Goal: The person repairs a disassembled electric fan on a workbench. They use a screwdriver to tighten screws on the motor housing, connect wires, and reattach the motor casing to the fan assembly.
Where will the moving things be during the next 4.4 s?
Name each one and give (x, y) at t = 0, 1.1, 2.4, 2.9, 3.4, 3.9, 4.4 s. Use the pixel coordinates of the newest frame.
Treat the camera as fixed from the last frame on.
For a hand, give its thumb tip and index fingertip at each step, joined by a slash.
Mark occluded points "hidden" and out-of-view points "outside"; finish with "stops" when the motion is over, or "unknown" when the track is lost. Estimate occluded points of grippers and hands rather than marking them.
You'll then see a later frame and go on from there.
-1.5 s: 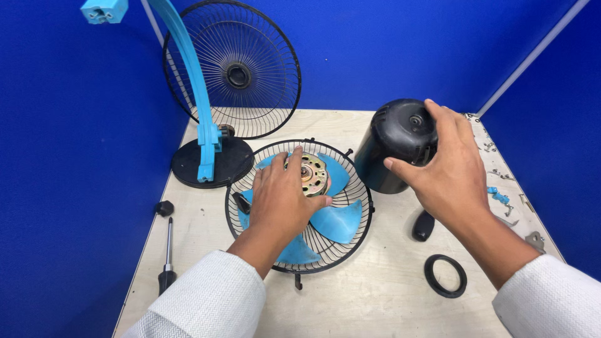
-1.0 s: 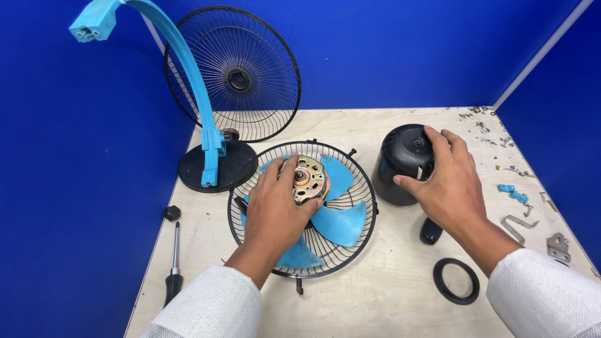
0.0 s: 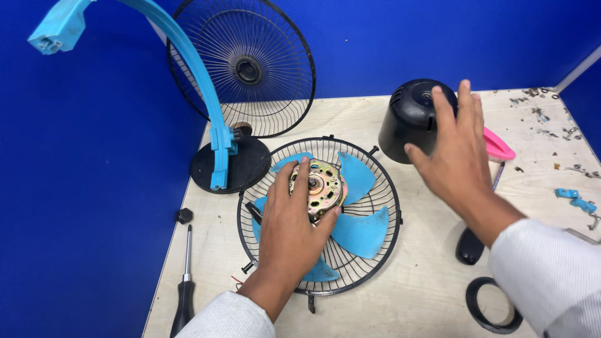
black motor casing: (413, 120) (426, 120) stops
bent metal strip bracket: (580, 235) (583, 234) (345, 199) (346, 191) stops
brass-coloured fan motor: (319, 189) (356, 190) (353, 203) (352, 198) stops
left hand: (337, 212)/(302, 161) (374, 212)/(334, 161) (350, 207)/(339, 181) (351, 213)/(334, 182) (353, 206)/(332, 179) stops
right hand: (408, 150)/(438, 89) (571, 251)/(581, 232) (416, 193)/(412, 176) (502, 225)/(498, 214) outside (599, 216)/(585, 202) outside/(598, 218)

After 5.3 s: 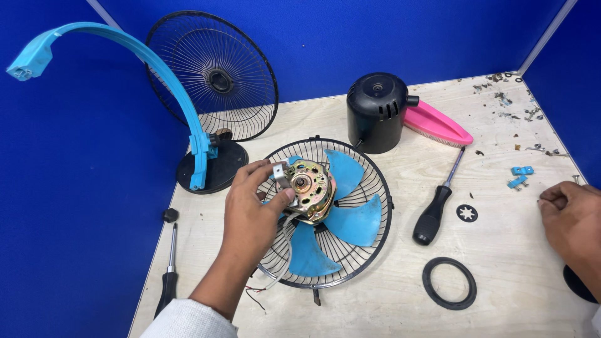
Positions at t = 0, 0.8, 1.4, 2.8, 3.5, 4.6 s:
bent metal strip bracket: (282, 177) (263, 169) (271, 173) (264, 170) (281, 169) (278, 158)
left hand: (290, 192)/(279, 165) (276, 185)/(273, 165) (280, 189)/(278, 161) (276, 184)/(265, 164) (290, 184)/(280, 161) (268, 171)/(280, 150)
right hand: (543, 202)/(549, 201) (521, 214)/(526, 210) stops

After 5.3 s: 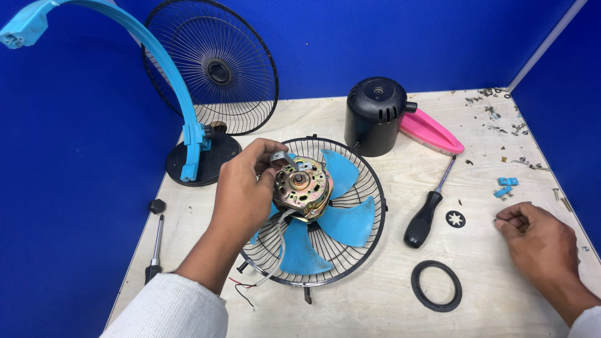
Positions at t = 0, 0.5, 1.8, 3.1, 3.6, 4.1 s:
bent metal strip bracket: (281, 158) (287, 160) (288, 159) (297, 168) stops
small metal screw: hidden (379, 192) (360, 186) (333, 171) (323, 174) (322, 175)
left hand: (272, 168)/(284, 152) (279, 172)/(290, 151) (279, 171)/(290, 151) (288, 180)/(301, 159) stops
right hand: (500, 228)/(503, 224) (384, 199)/(383, 190) (365, 183)/(358, 191) (335, 173)/(334, 167) (324, 179)/(322, 169) (323, 182)/(319, 170)

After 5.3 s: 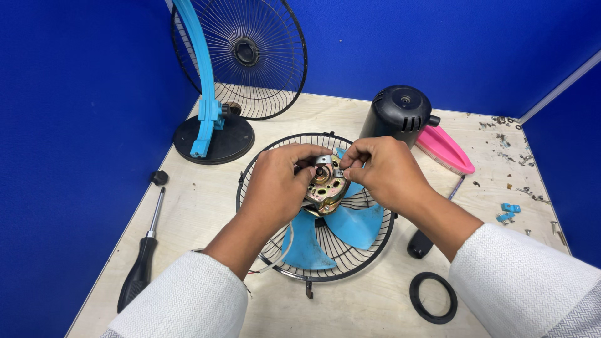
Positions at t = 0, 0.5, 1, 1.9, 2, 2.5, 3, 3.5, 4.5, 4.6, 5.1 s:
brass-coloured fan motor: (324, 186) (324, 186) (324, 187) (318, 189) (318, 189) (316, 191) (314, 191) (313, 191) (305, 186) (305, 199) (305, 199)
left hand: (313, 170)/(327, 152) (313, 172)/(327, 153) (313, 172)/(327, 152) (312, 172)/(326, 152) (312, 172)/(326, 151) (311, 172)/(327, 151) (311, 173)/(327, 151) (310, 173)/(325, 154) (301, 168)/(310, 128) (307, 157)/(315, 125) (332, 166)/(331, 151)
right hand: (346, 176)/(346, 169) (346, 174)/(345, 164) (347, 175)/(347, 166) (343, 177)/(348, 168) (341, 175)/(339, 165) (342, 175)/(339, 166) (344, 176)/(341, 167) (343, 176)/(348, 170) (357, 170)/(346, 154) (357, 165)/(343, 146) (335, 150)/(334, 118)

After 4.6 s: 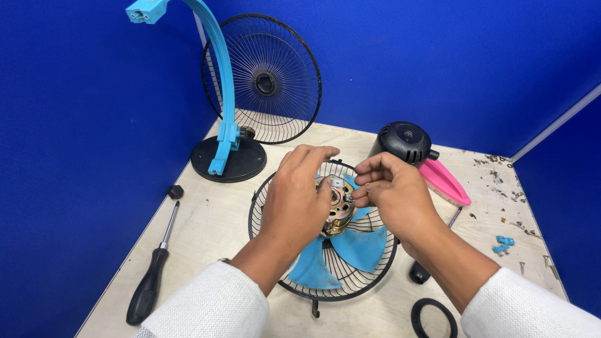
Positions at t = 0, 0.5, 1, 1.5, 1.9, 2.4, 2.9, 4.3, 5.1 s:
small metal screw: hidden (348, 179) (339, 183) (301, 184) (300, 195) (300, 199) (296, 195) (297, 199) (287, 198)
left hand: (327, 181)/(336, 153) (350, 190)/(351, 176) (332, 182)/(337, 179) (295, 188)/(301, 181) (295, 201)/(297, 193) (298, 205)/(298, 198) (289, 200)/(294, 193) (297, 205)/(294, 199) (286, 201)/(285, 199)
right hand: (369, 191)/(357, 173) (353, 176)/(351, 148) (349, 184)/(341, 145) (356, 185)/(352, 165) (346, 206)/(345, 184) stops

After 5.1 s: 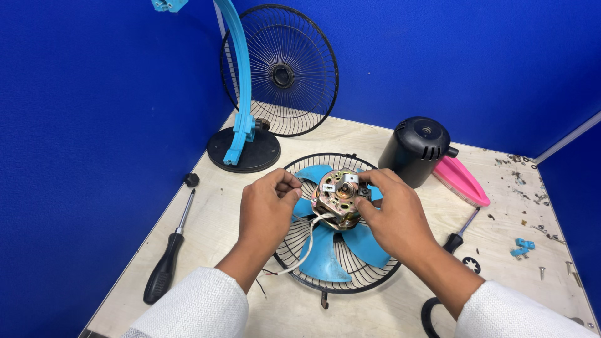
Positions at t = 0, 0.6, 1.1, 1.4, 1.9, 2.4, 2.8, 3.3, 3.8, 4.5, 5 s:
small metal screw: (300, 189) (294, 183) (327, 182) (325, 181) (327, 181) (329, 184) (333, 186) (331, 186) (329, 183) (334, 184) (334, 186)
left hand: (299, 192)/(298, 190) (291, 185)/(292, 181) (325, 184)/(326, 179) (324, 183)/(324, 179) (324, 185)/(326, 179) (325, 187)/(327, 181) (327, 190)/(329, 185) (325, 189)/(328, 184) (323, 182)/(327, 179) (333, 187)/(327, 183) (329, 187)/(328, 185)
right hand: (358, 199)/(359, 180) (360, 199)/(359, 179) (347, 195)/(360, 178) (350, 183)/(358, 179) (352, 185)/(358, 179) (351, 185)/(357, 179) (351, 185)/(357, 180) (352, 186)/(357, 179) (353, 188)/(359, 179) (395, 216)/(397, 195) (389, 218)/(390, 199)

